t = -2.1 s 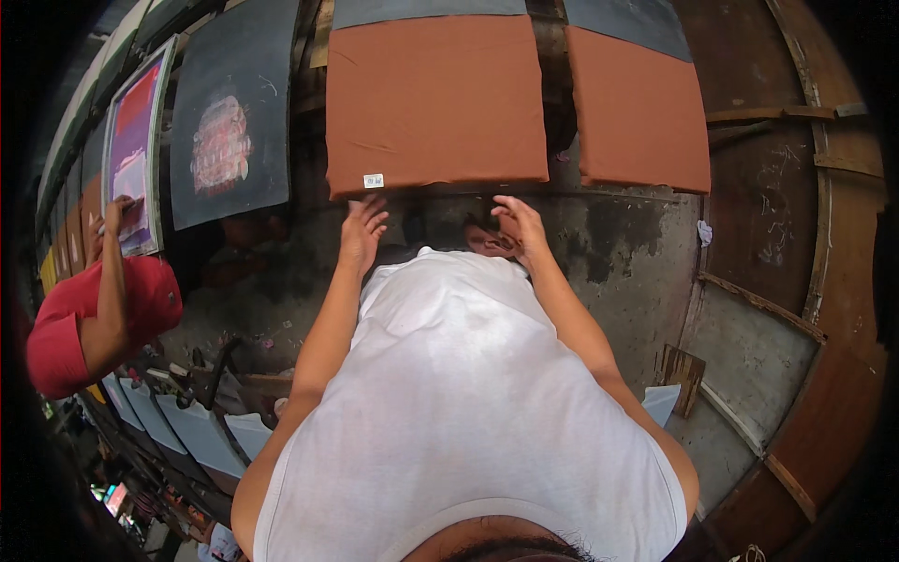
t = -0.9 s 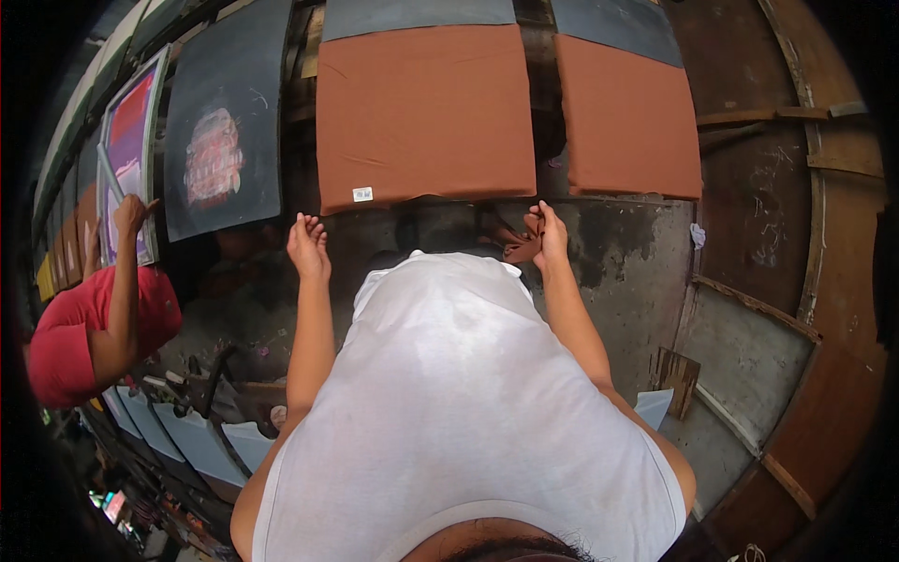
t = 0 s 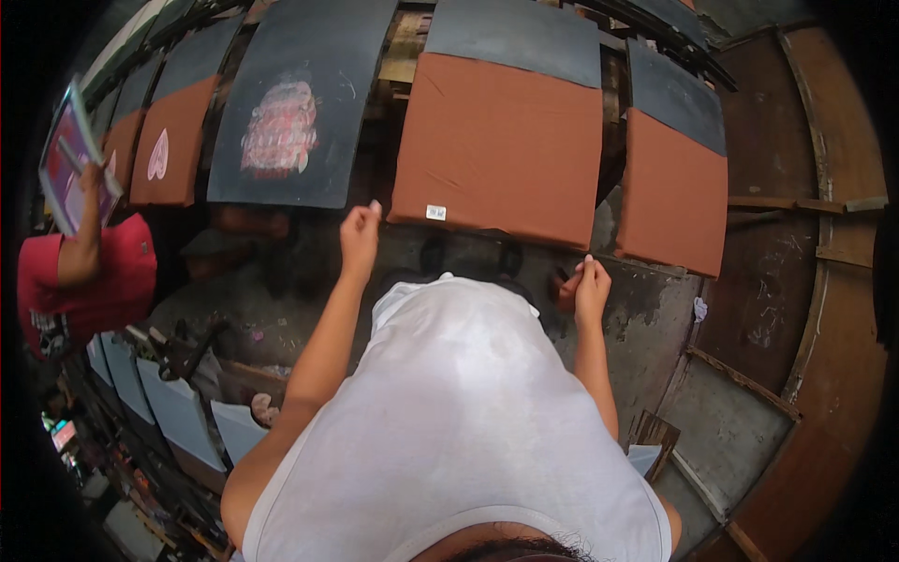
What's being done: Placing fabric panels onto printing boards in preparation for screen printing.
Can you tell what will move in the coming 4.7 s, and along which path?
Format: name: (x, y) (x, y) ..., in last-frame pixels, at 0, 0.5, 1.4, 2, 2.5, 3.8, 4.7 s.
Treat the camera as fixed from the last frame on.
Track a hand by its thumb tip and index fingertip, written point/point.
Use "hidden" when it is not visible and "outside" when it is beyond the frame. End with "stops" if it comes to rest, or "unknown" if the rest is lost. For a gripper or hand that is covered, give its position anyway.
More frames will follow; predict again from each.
brown fabric panel: (567, 289) (440, 247) (124, 99) (158, 43) (206, 34) (285, 111) (293, 122)
left hand: (383, 208)/(385, 219) (426, 264)/(448, 232) (97, 85)/(112, 77) (140, 56)/(143, 53) (160, 66)/(164, 48) (224, 168)/(229, 173) (209, 174)/(210, 181)
right hand: (585, 255)/(575, 267) (469, 207)/(489, 210) (149, 54)/(170, 53) unknown

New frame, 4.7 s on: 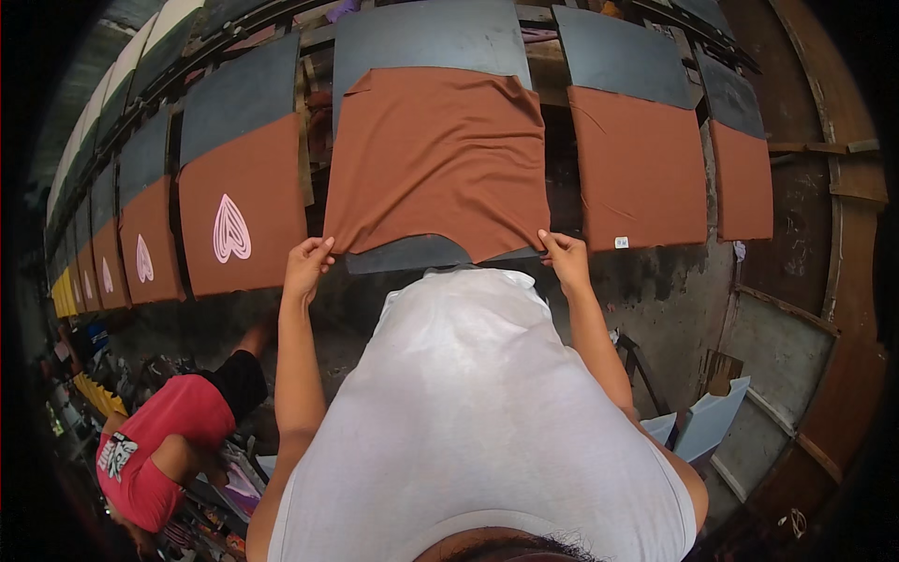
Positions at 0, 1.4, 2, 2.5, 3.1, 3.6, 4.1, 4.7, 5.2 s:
brown fabric panel: (440, 164) (415, 43) (437, 128) (445, 179) (446, 183) (447, 182) (442, 180) stops
left hand: (329, 239)/(331, 246) (294, 111)/(302, 112) (315, 217)/(325, 217) (331, 276)/(337, 275) (339, 285)/(344, 285) (344, 286)/(349, 285) (357, 178)/(334, 175) (343, 124)/(342, 125) (333, 128)/(334, 128)
right hand: (542, 232)/(539, 240) (538, 81)/(540, 81) (577, 172)/(569, 175) (585, 228)/(578, 232) (573, 241)/(568, 246) (571, 244)/(565, 249) (550, 147)/(555, 148) (539, 97)/(529, 104) (541, 98)/(538, 102)

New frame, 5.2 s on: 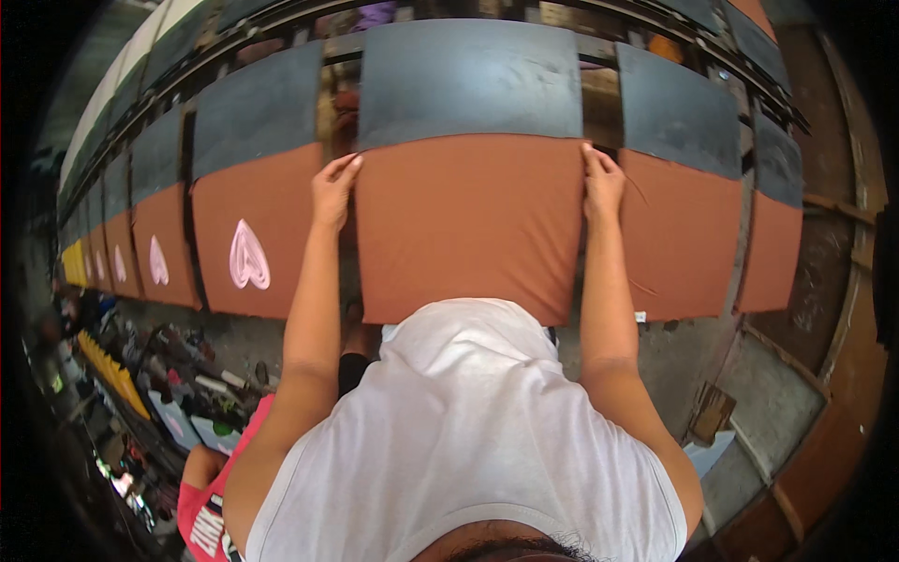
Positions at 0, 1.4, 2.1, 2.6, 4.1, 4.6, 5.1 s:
left hand: (358, 158)/(359, 155) (343, 125)/(348, 127) (333, 188)/(355, 189) (353, 242)/(354, 259) (433, 338)/(431, 324) (427, 334)/(426, 331) (401, 335)/(409, 330)
right hand: (587, 149)/(583, 150) (601, 138)/(596, 140) (589, 189)/(572, 196) (578, 265)/(564, 267) (513, 332)/(515, 320) (512, 340)/(516, 334) (538, 334)/(532, 324)

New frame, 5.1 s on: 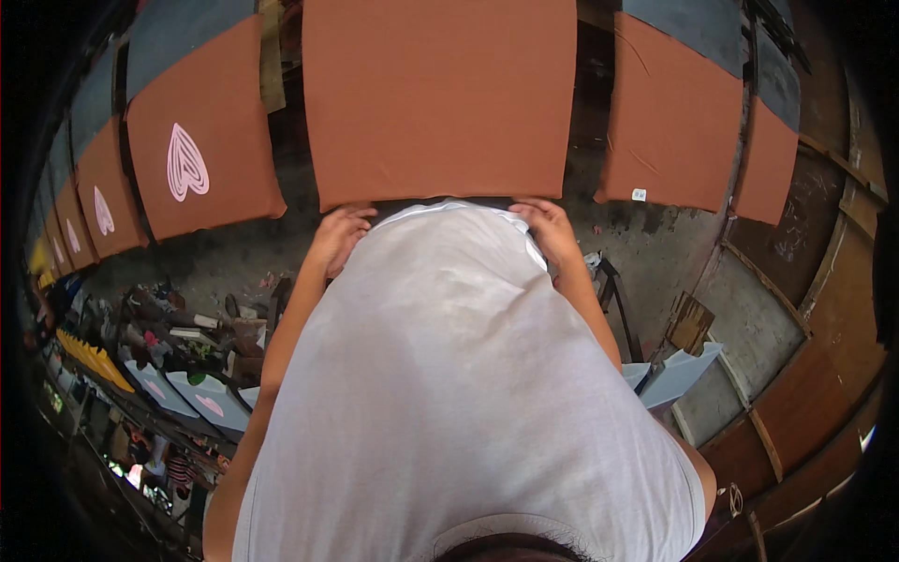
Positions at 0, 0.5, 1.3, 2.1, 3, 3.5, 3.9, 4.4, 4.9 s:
left hand: (366, 220)/(375, 215) (312, 203)/(329, 199) (308, 200)/(313, 203) (311, 166)/(332, 169) (304, 37)/(316, 33) (299, 47)/(316, 48) (303, 71)/(306, 80) (163, 280)/(175, 272) (146, 309)/(151, 304)
right hand: (526, 211)/(518, 201) (567, 196)/(556, 195) (567, 209)/(566, 217) (571, 157)/(552, 168) (577, 26)/(565, 27) (574, 37)/(566, 39) (599, 31)/(599, 33) (189, 221)/(198, 215) (140, 296)/(141, 286)

